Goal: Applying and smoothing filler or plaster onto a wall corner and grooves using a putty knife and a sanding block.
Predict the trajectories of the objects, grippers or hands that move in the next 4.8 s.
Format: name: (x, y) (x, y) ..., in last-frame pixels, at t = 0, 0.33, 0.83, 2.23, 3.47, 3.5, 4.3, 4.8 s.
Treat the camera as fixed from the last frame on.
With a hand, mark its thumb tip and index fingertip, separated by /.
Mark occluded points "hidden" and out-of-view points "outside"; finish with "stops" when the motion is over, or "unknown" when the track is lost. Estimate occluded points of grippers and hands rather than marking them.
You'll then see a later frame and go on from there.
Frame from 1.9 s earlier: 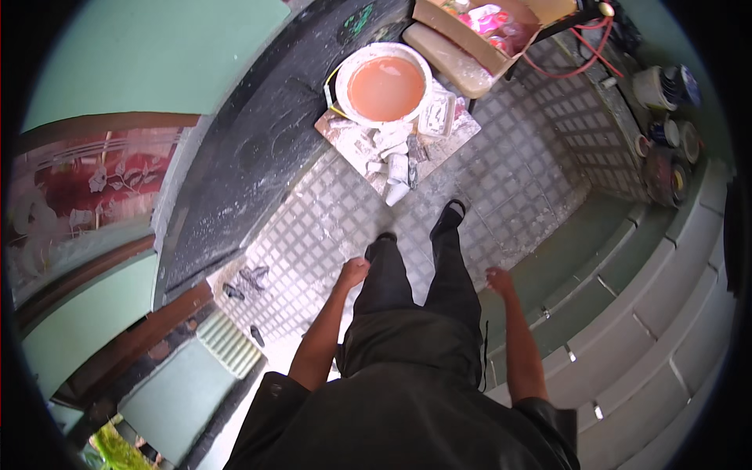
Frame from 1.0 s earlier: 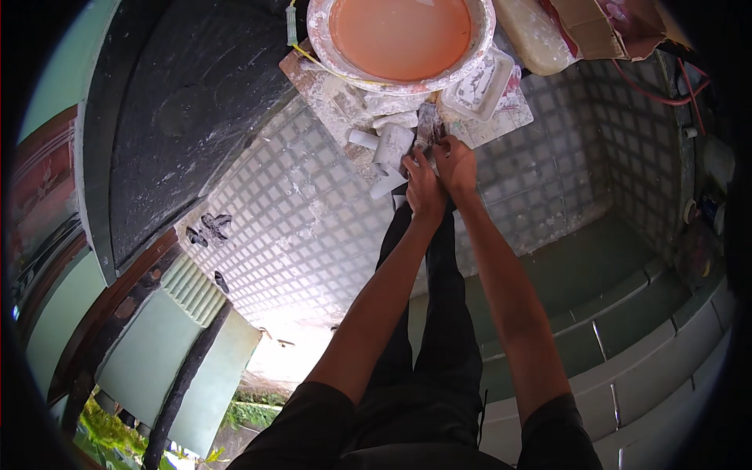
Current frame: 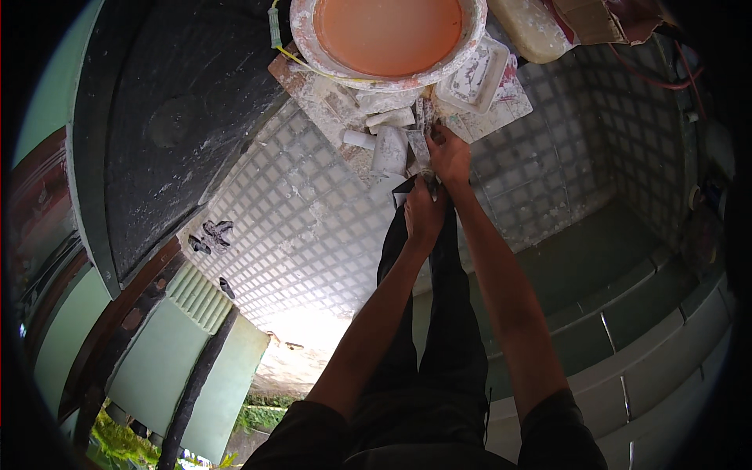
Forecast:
putty knife with dark handle: (422, 162) (424, 170) (423, 169) (384, 158) (378, 124) (392, 126) (525, 140) (587, 173)
curled white sandpaper sheet: (390, 155) (390, 155) (390, 155) (390, 155) (414, 175) (425, 184) (595, 332) (621, 345)
plaster-stained metal scraper: (428, 119) (430, 118) (427, 125) (406, 223) (406, 223) (406, 223) hidden hidden
left hand: (441, 187)/(426, 187) (440, 196)/(427, 193) (430, 201)/(418, 194) (394, 180)/(385, 181) (382, 172)/(369, 167) (393, 181)/(378, 170) (576, 273)/(578, 266) (618, 337)/(630, 320)
right hand: (424, 134)/(434, 131) (423, 135)/(434, 132) (421, 144)/(439, 129) (423, 173)/(430, 177) (421, 189)/(428, 164) (427, 193)/(434, 168) (605, 349)/(623, 331) (629, 370)/(645, 362)

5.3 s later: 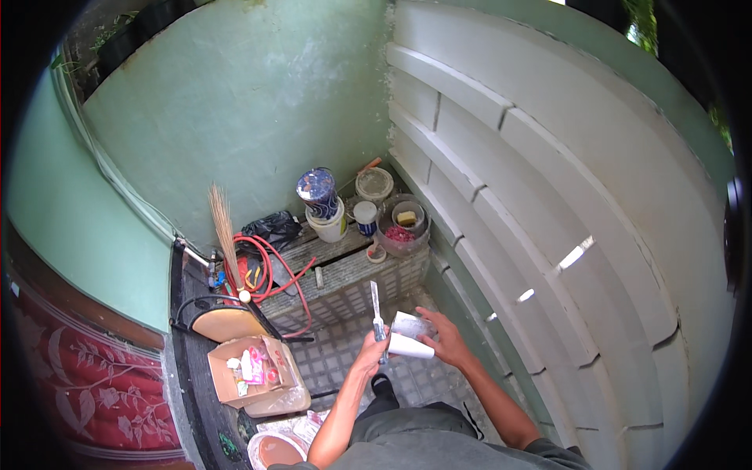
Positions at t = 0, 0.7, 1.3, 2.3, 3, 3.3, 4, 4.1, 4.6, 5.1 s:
putty knife with dark handle: (377, 318) (381, 219) (374, 159) (396, 75) (444, 61) (446, 60) (443, 63) (444, 62) (446, 58) (448, 56)
curled white sandpaper sheet: (410, 336) (409, 256) (405, 171) (398, 75) (417, 27) (424, 23) (417, 18) (408, 18) (422, 15) (402, 9)
left hand: (392, 334)/(389, 333) (395, 242)/(387, 239) (401, 165)/(390, 174) (395, 76)/(410, 87) (421, 36)/(403, 19) (426, 24)/(414, 20) (423, 23)/(406, 13) (419, 20)/(403, 12) (426, 16)/(410, 8) (418, 12)/(401, 6)
right hand: (418, 341)/(414, 318) (410, 259)/(410, 241) (402, 180)/(408, 164) (395, 97)/(401, 84) (459, 78)/(454, 65) (458, 79)/(456, 67) (457, 81)/(454, 66) (457, 81)/(455, 66) (457, 78)/(455, 64) (452, 72)/(458, 65)

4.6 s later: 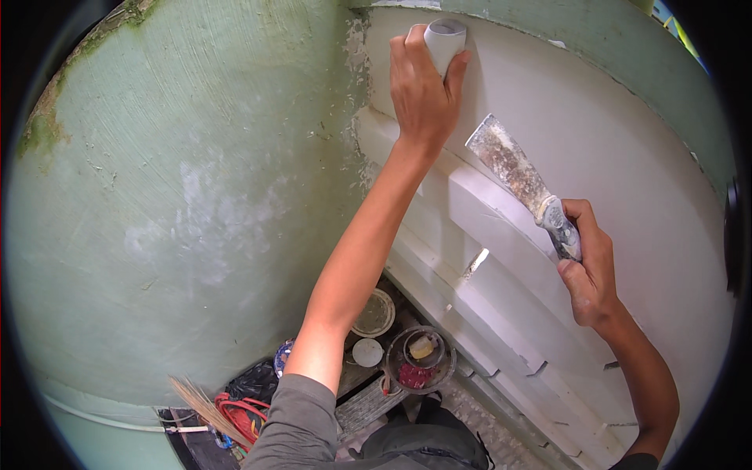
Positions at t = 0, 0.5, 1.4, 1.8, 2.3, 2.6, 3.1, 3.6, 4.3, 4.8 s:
putty knife with dark handle: (532, 192) (539, 188) (565, 181) (552, 183) (537, 166) (512, 77) (508, 59) (505, 53) (495, 46) (487, 48)
curled white sandpaper sheet: (444, 45) (390, 28) (479, 55) (443, 36) (406, 32) (414, 35) (473, 97) (477, 99) (472, 94) (467, 98)
left hand: (460, 49)/(411, 25) (433, 37)/(387, 20) (479, 58)/(445, 35) (458, 45)/(425, 23) (438, 44)/(405, 23) (436, 45)/(398, 21) (474, 115)/(459, 39) (478, 125)/(471, 38) (475, 123)/(460, 33) (466, 127)/(457, 36)
right hand: (565, 270)/(556, 215) (565, 270)/(556, 211) (576, 263)/(568, 205) (570, 265)/(565, 204) (562, 237)/(564, 176) (548, 128)/(533, 68) (553, 109)/(526, 58) (553, 95)/(516, 45) (547, 86)/(509, 36) (534, 87)/(498, 38)

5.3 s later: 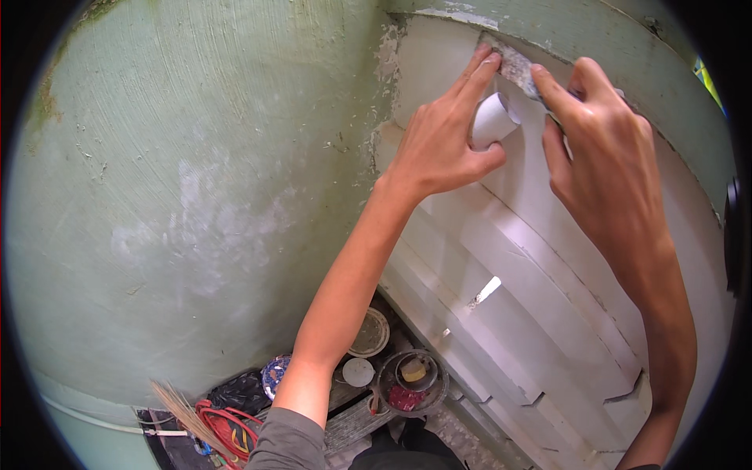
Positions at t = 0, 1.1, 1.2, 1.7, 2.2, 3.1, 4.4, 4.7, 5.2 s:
putty knife with dark handle: (522, 73) (494, 55) (489, 55) (502, 63) (469, 47) (450, 46) (561, 329) (584, 321) (572, 277)
curled white sandpaper sheet: (493, 120) (474, 100) (470, 100) (484, 106) (461, 87) (445, 79) (452, 51) (466, 60) (519, 91)
left hand: (488, 149)/(492, 56) (477, 135)/(468, 47) (475, 132)/(464, 47) (480, 136)/(469, 45) (467, 119)/(443, 36) (454, 110)/(434, 46) (441, 29)/(433, 52) (454, 37)/(439, 60) (485, 47)/(464, 64)
right hand: (559, 117)/(535, 68) (535, 96)/(511, 53) (536, 96)/(511, 51) (537, 98)/(510, 53) (515, 82)/(489, 43) (494, 86)/(477, 51) (562, 383)/(583, 343) (576, 374)/(600, 330) (586, 317)/(596, 282)

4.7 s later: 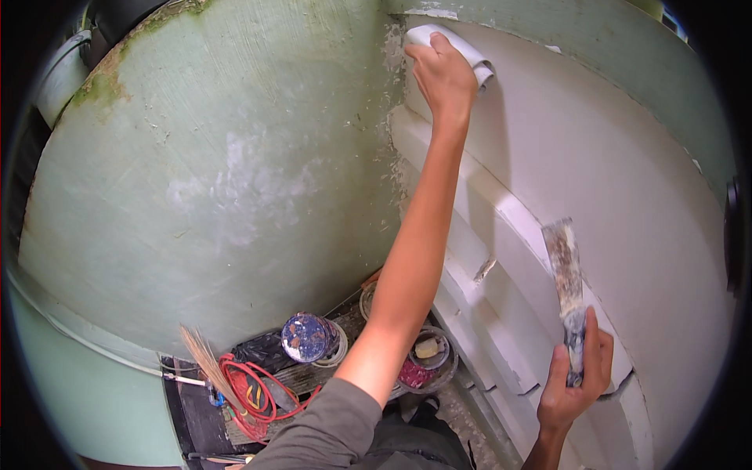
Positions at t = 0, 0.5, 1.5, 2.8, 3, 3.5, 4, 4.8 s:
putty knife with dark handle: (571, 300) (557, 249) (482, 210) (488, 212) (477, 209) (488, 213) (456, 194) (462, 192)
curled white sandpaper sheet: (456, 51) (506, 74) (510, 97) (512, 69) (485, 65) (513, 74) (521, 73) (537, 109)
left hand: (437, 32)/(438, 53) (466, 38)/(457, 55) (476, 37)/(453, 51) (474, 35)/(451, 44) (451, 26)/(437, 39) (467, 37)/(443, 51) (503, 47)/(487, 60) (536, 92)/(492, 67)
right hand: (558, 357)/(587, 312) (573, 295)/(582, 257) (506, 242)/(511, 220) (505, 247)/(510, 215) (502, 245)/(504, 211) (506, 248)/(509, 210) (503, 250)/(511, 217) (510, 247)/(517, 215)

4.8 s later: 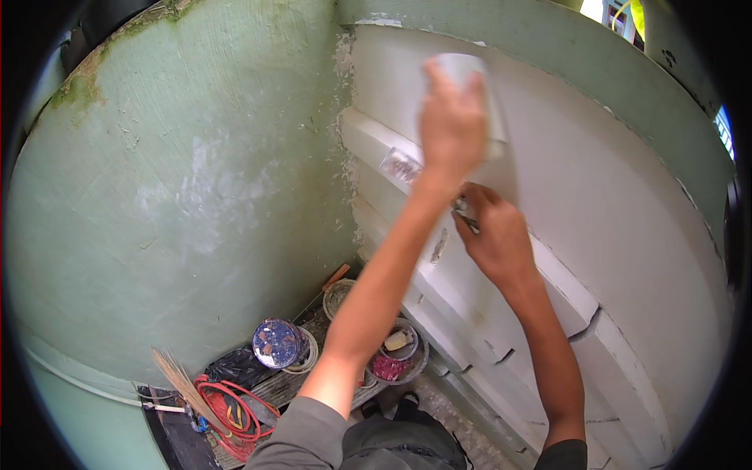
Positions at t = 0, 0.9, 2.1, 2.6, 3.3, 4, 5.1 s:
putty knife with dark handle: (411, 175) (570, 115) (538, 95) (519, 86) (525, 89) (514, 84) (502, 79)
curled white sandpaper sheet: (474, 94) (543, 158) (523, 142) (508, 127) (512, 137) (508, 128) (495, 125)
left hand: (471, 79)/(432, 63) (526, 189)/(529, 89) (509, 173)/(501, 75) (498, 160)/(485, 67) (501, 167)/(492, 72) (494, 156)/(480, 66) (482, 154)/(476, 62)
right hand: (461, 219)/(463, 190) (611, 171)/(581, 110) (577, 140)/(553, 84) (560, 126)/(536, 80) (560, 125)/(536, 79) (545, 118)/(524, 74) (533, 113)/(514, 69)

